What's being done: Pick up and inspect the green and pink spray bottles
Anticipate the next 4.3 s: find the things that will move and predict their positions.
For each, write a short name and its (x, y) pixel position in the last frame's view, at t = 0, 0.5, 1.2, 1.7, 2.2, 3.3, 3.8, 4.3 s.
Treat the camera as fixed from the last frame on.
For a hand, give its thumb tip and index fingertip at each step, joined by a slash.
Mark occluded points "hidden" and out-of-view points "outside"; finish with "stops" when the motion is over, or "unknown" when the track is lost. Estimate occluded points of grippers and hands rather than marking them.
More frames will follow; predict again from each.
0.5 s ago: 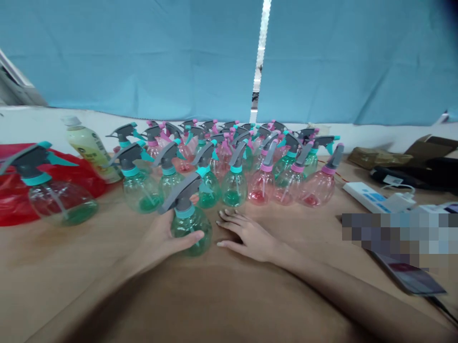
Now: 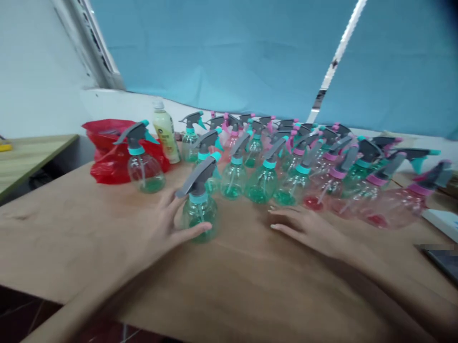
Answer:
green spray bottle with grey trigger head: (200, 211) (169, 186) (173, 174) (174, 168) stops
green spray bottle with grey trigger head: (208, 166) (208, 166) (204, 172) (205, 172) (204, 183) (231, 245) (257, 215) (257, 210)
left hand: (206, 224)/(197, 194) (175, 194)/(166, 173) (180, 179)/(168, 168) (177, 182)/(165, 159) (173, 208)/(170, 189) (250, 222)/(263, 200) (268, 197)/(281, 187) (268, 193)/(278, 182)
right hand: (277, 228)/(268, 214) (207, 188)/(215, 168) (195, 176)/(213, 152) (193, 173)/(214, 154) (191, 188)/(211, 170) (231, 291)/(235, 229) (269, 258)/(261, 222) (269, 255)/(259, 221)

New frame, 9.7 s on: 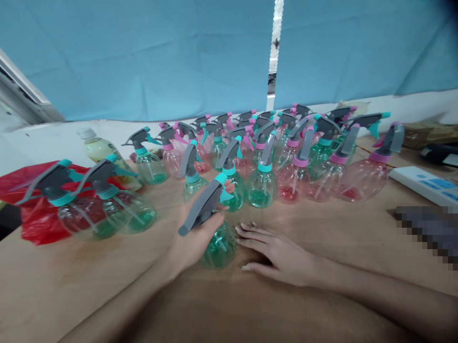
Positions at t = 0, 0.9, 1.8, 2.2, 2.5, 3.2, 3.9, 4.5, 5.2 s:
left hand: (221, 212)/(227, 191) (222, 212)/(233, 191) (220, 211)/(231, 193) (223, 208)/(233, 205) (224, 208)/(233, 210) (226, 206)/(229, 210) (224, 209)/(231, 207) (222, 210)/(229, 208) (225, 206)/(224, 209)

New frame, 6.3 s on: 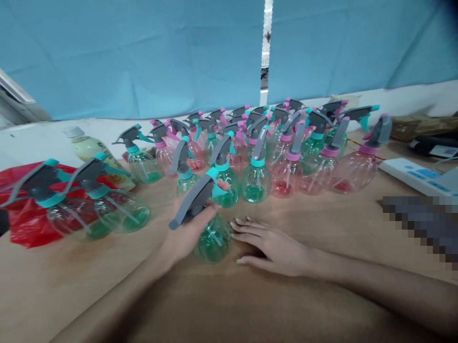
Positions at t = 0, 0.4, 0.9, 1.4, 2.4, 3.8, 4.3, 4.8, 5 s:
green spray bottle with grey trigger head: (210, 230) (211, 229) (210, 232) (207, 237) (190, 240) (163, 238) (163, 238) (164, 241) (161, 236)
left hand: (218, 202)/(217, 207) (219, 202)/(221, 204) (216, 209)/(225, 199) (213, 212)/(225, 205) (203, 212)/(199, 188) unknown
right hand: (242, 266)/(230, 235) (242, 266)/(230, 236) (241, 262)/(233, 235) (242, 266)/(232, 240) (263, 303)/(248, 264) (259, 266)/(246, 241) (208, 262)/(205, 231) (161, 274)/(179, 217) (147, 270)/(170, 214)

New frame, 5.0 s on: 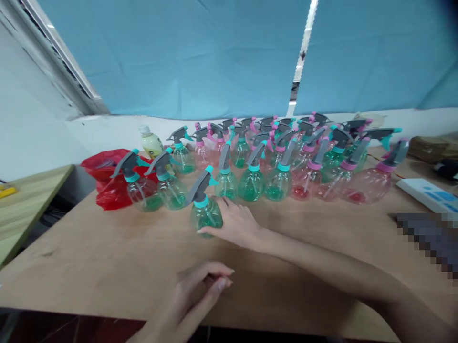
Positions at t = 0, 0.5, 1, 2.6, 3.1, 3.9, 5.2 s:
green spray bottle with grey trigger head: (205, 212) (196, 197) (198, 188) (199, 182) stops
green spray bottle with grey trigger head: (225, 181) (225, 181) (225, 181) (251, 225) (274, 226) (263, 215) (260, 217)
left hand: (221, 285)/(229, 277) (184, 228)/(189, 226) (186, 218)/(189, 214) (263, 228)/(241, 214) (290, 233)/(264, 219) (270, 197)/(280, 181) (270, 199)/(281, 189)
right hand: (200, 231)/(212, 197) (195, 210)/(203, 185) (198, 198)/(203, 176) (263, 249)/(260, 203) (275, 258)/(268, 211) (259, 249)/(258, 203) (259, 247)/(259, 201)

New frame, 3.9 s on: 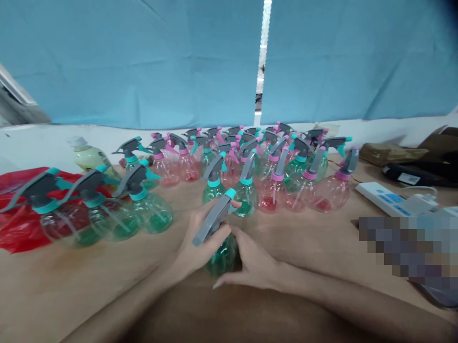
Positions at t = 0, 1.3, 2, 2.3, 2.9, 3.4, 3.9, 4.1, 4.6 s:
green spray bottle with grey trigger head: (222, 246) (220, 249) (216, 247) (218, 244) (217, 244) (211, 241) stops
left hand: (227, 224)/(239, 203) (226, 227)/(239, 213) (219, 223)/(228, 221) (221, 220)/(233, 208) (222, 219)/(233, 202) (214, 217)/(222, 213) (213, 216)/(222, 210) (215, 216)/(220, 220) (215, 216)/(221, 214)
right hand: (218, 292)/(220, 228) (220, 287)/(222, 226) (219, 288)/(219, 228) (219, 284)/(221, 223) (220, 284)/(221, 223) (227, 277)/(223, 235) (242, 273)/(232, 238) stops

